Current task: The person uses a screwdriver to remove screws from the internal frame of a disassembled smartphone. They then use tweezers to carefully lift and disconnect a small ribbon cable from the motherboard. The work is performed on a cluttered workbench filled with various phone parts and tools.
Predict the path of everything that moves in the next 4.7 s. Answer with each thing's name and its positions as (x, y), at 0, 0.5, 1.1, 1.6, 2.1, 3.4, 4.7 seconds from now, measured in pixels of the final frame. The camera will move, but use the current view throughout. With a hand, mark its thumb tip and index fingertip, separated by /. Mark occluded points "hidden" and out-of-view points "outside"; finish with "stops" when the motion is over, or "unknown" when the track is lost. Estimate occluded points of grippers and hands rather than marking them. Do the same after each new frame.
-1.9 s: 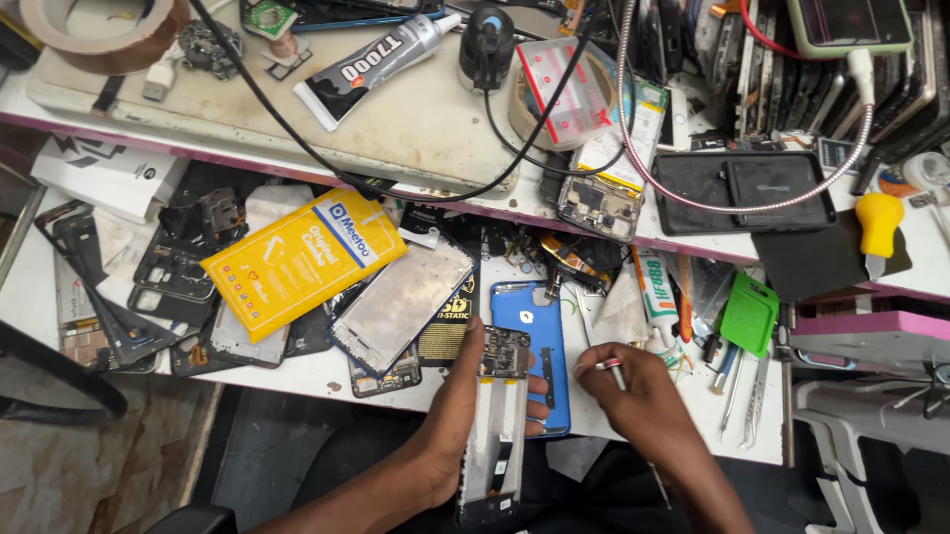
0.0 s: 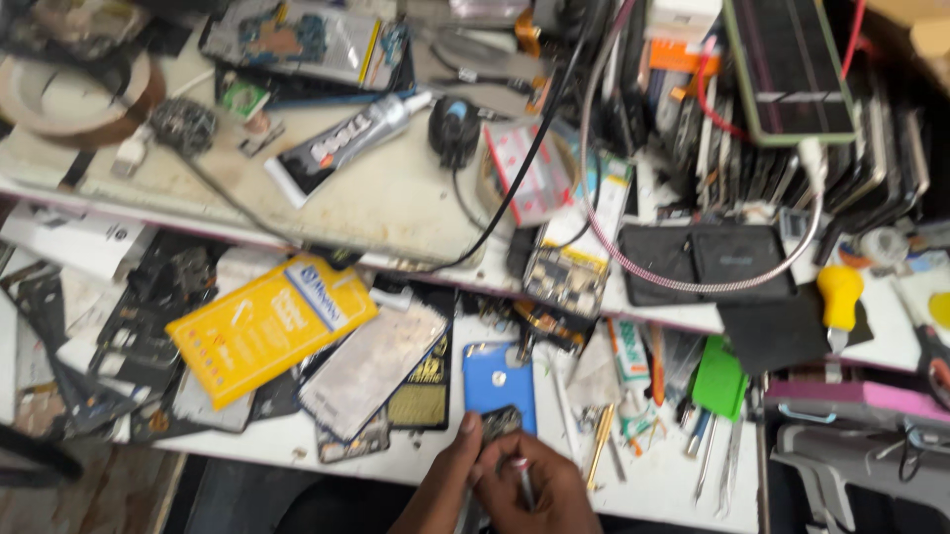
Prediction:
silver smartphone inner frame: (484, 487) (483, 461) (482, 434) (442, 448) (449, 442) (494, 469) (498, 480)
silver precision screwdriver with red cap: (527, 487) (519, 478) (509, 469) (561, 424) (556, 403) (574, 405) (560, 374)
small black phone motherboard: (500, 424) (493, 420) (486, 415) (441, 382) (450, 375) (503, 417) (508, 429)

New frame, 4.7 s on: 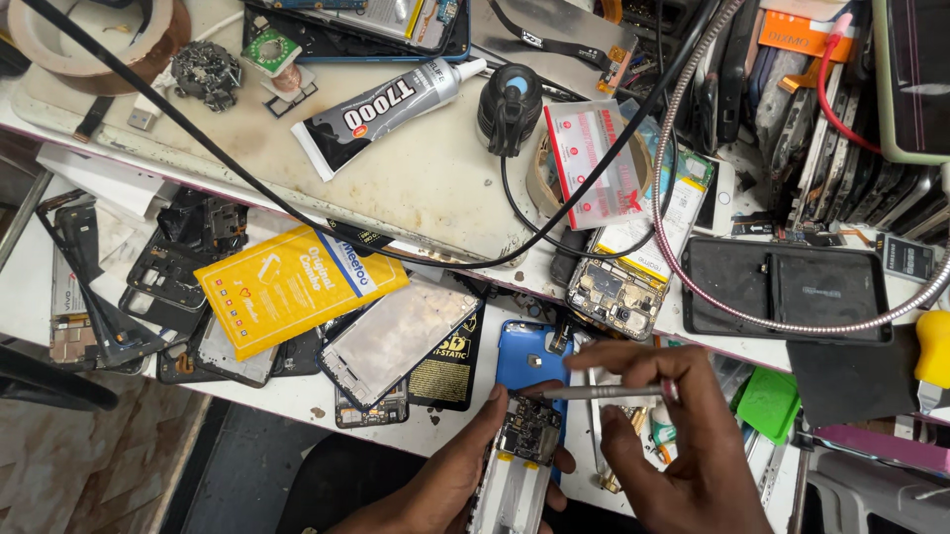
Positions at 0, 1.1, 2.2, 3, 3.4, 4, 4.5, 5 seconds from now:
silver smartphone inner frame: (514, 482) (514, 485) (494, 430) (496, 455) (508, 465) (515, 479) (520, 500) (513, 485)
silver precision screwdriver with red cap: (601, 392) (608, 398) (608, 434) (667, 407) (678, 411) (700, 409) (679, 410) (630, 495)
small black phone motherboard: (530, 430) (532, 431) (508, 396) (511, 398) (525, 403) (535, 425) (551, 457) (534, 430)
left hand: (494, 386)/(559, 403) (499, 387)/(561, 413) (488, 411)/(484, 362) (465, 364)/(543, 397) (477, 360)/(563, 368) (491, 378)/(579, 398) (513, 391)/(602, 431) (487, 379)/(576, 395)
right hand: (601, 405)/(630, 385) (600, 411)/(627, 385) (573, 416)/(581, 391) (658, 394)/(688, 380) (692, 399)/(714, 391) (709, 392)/(733, 378) (701, 372)/(694, 355) (601, 436)/(597, 438)

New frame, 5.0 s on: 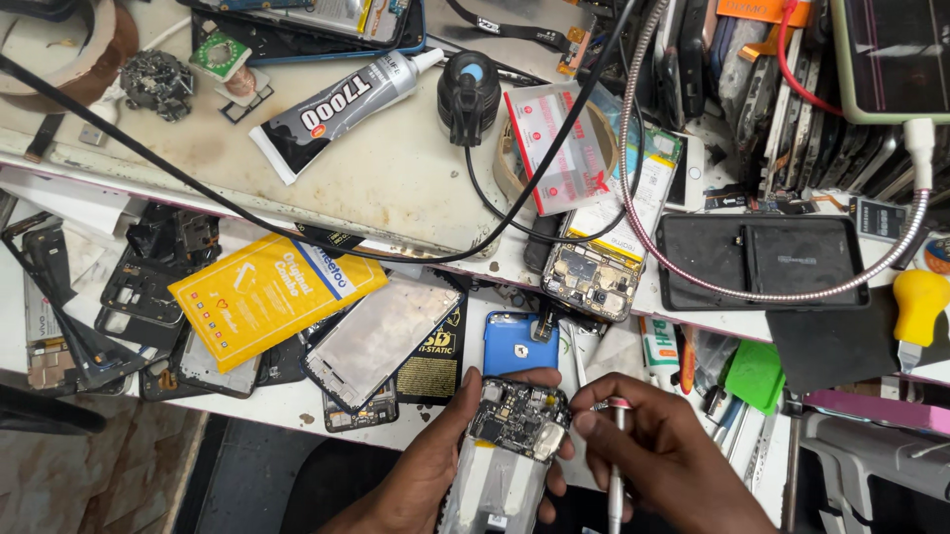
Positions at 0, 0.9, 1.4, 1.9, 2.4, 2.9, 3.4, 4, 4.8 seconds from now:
silver smartphone inner frame: (499, 475) (466, 457) (460, 456) (465, 455) (460, 456) (460, 453) (469, 427) (466, 395) (487, 446)
silver precision screwdriver with red cap: (616, 475) (684, 396) (604, 381) (607, 379) hidden hidden hidden hidden (664, 414)
small black phone motherboard: (521, 418) (586, 372) (521, 363) (523, 353) stops
left hand: (467, 372)/(557, 382) (423, 350)/(497, 356) (419, 348)/(486, 355) (427, 348)/(499, 357) (428, 345)/(490, 354) (432, 348)/(489, 354) (438, 337)/(491, 348) (436, 344)/(489, 353) (502, 404)/(525, 357)
right hand: (585, 420)/(582, 422) (627, 382)/(636, 397) (559, 369)/(556, 376) (569, 362)/(563, 364) (565, 405)/(546, 380) (560, 406)/(545, 385) (564, 405)/(542, 378) (556, 398)/(552, 397) (616, 384)/(623, 374)

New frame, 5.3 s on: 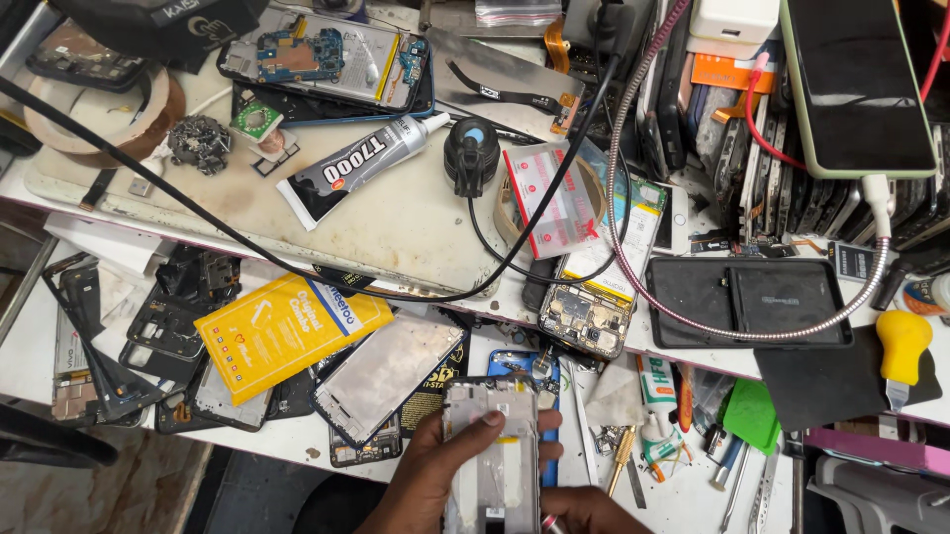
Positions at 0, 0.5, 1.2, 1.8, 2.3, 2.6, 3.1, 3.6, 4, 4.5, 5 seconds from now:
silver smartphone inner frame: (491, 472) (545, 444) (531, 506) (518, 506) (521, 506) (519, 499) (502, 492) stops
silver precision screwdriver with red cap: (551, 525) (684, 449) (682, 454) (696, 477) (673, 469) (652, 461) (615, 440) (628, 425) (617, 425) (618, 423) (633, 428)
left hand: (496, 418)/(517, 395) (394, 358)/(499, 374) (511, 439)/(574, 464) (536, 456)/(568, 456) (539, 458)/(572, 458) (536, 458)/(558, 451) (522, 448)/(527, 443) (523, 442)/(537, 444) (520, 441)/(530, 445) (522, 440)/(530, 446) (517, 436)/(526, 440)
right hand: (539, 512)/(517, 504) (636, 452)/(637, 427) (724, 409)/(706, 415) (665, 451)/(752, 468) (645, 448)/(719, 462) (617, 447)/(686, 457) (606, 444)/(644, 437) (608, 432)/(642, 423) (620, 437)/(644, 422) (619, 437)/(642, 420) (621, 429)/(647, 421)

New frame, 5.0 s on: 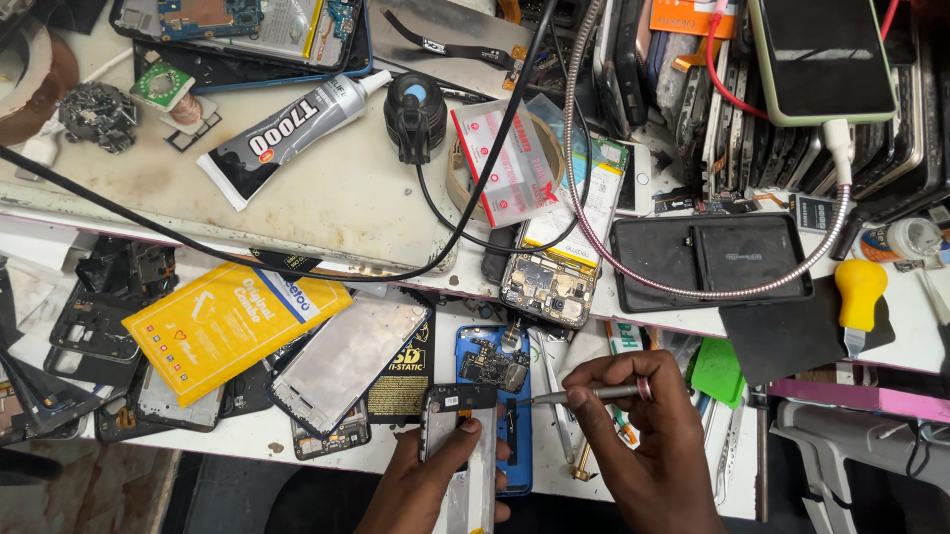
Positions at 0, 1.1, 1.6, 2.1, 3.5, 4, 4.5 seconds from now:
silver smartphone inner frame: (460, 469) (459, 460) (462, 460) (452, 431) (460, 462) stops
silver precision screwdriver with red cap: (591, 395) (577, 405) (577, 401) hidden (577, 399) (568, 410) (567, 412)
left hand: (476, 413)/(488, 415) (473, 406)/(487, 404) (474, 410)/(487, 406) (467, 405)/(477, 390) (473, 413)/(482, 409) (468, 406)/(485, 408) (474, 413)/(496, 412)
right hand: (579, 397)/(605, 386) (565, 409)/(585, 398) (560, 406)/(584, 396) (538, 416)/(552, 429) (562, 404)/(576, 378) (556, 414)/(564, 387) (561, 418)/(572, 392)

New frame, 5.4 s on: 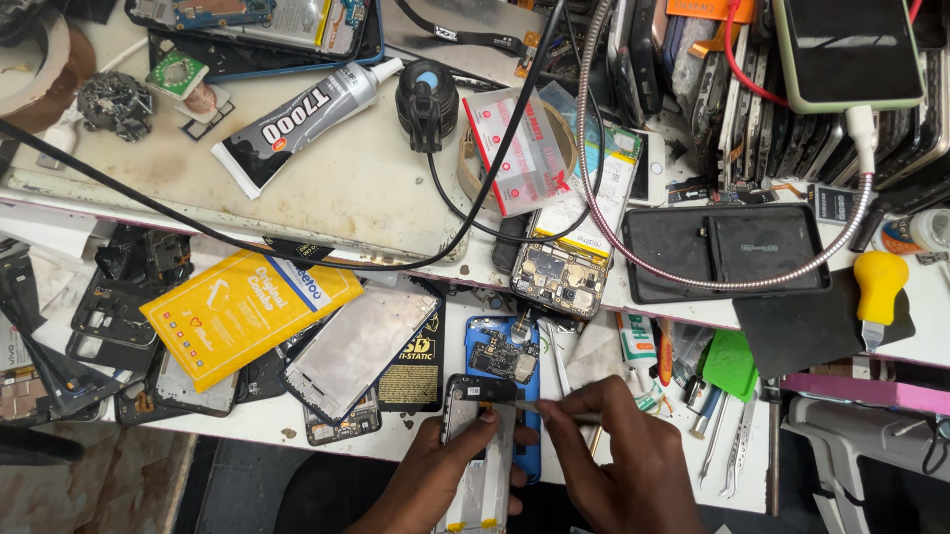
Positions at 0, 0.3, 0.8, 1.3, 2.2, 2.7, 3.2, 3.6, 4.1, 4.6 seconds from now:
silver precision screwdriver with red cap: (567, 414) (564, 407) (557, 405) (564, 404) (586, 403) (547, 422) (560, 411) (603, 385) (589, 389) (579, 400)
left hand: (489, 412)/(511, 419) (492, 420)/(509, 416) (492, 417)/(507, 416) (491, 418)/(509, 417) (483, 407)/(503, 412) (497, 424)/(512, 435) (474, 405)/(480, 409) (481, 412)/(503, 421) (493, 422)/(514, 430) (494, 424)/(513, 428)
right hand: (552, 421)/(569, 411) (544, 418)/(563, 394) (568, 424)/(568, 391) (567, 419)/(574, 387) (574, 400)/(581, 382) (525, 416)/(523, 400) (535, 401)/(533, 397) (599, 376)/(613, 361) (578, 396)/(604, 376) (558, 402)/(587, 390)

